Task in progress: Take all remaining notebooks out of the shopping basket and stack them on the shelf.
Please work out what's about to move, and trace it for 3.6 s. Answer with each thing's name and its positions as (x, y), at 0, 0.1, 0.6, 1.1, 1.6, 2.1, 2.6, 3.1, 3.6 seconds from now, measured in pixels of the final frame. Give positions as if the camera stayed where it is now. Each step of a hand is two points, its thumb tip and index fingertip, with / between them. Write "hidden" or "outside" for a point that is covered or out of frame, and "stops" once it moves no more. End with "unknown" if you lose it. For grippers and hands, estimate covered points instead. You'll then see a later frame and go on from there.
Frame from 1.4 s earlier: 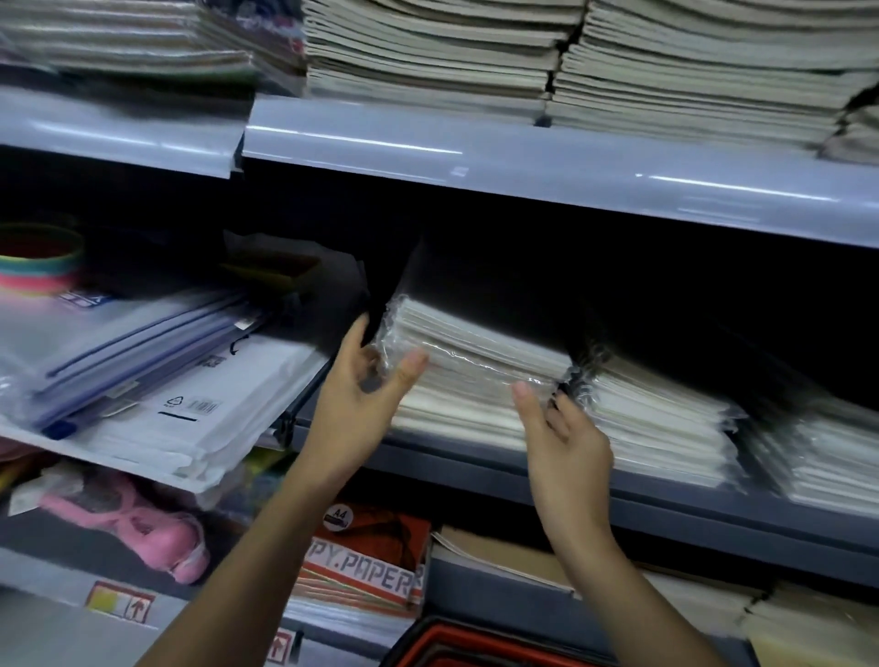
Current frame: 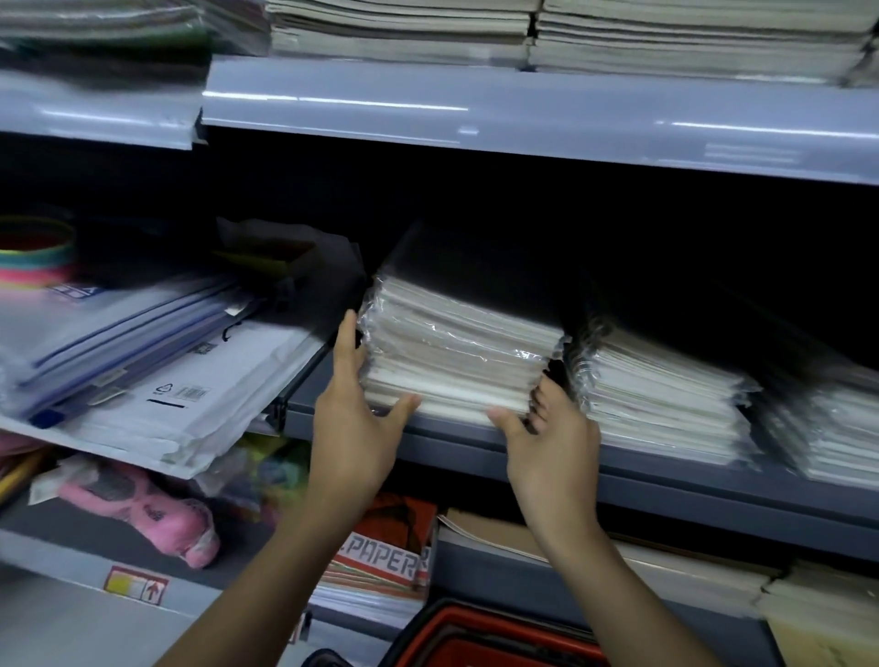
left hand: (417, 397)/(346, 311) (417, 396)/(348, 320) (655, 421)/(589, 334) (647, 387)/(604, 336) (663, 402)/(620, 336) (669, 426)/(584, 325) (653, 430)/(586, 345) outside/(854, 357) outside/(862, 373)
right hand: (489, 398)/(517, 365) (492, 404)/(517, 368) (693, 402)/(763, 364) (686, 401)/(706, 388) (710, 406)/(731, 373) (737, 394)/(741, 371) (705, 447)/(745, 376) outside outside

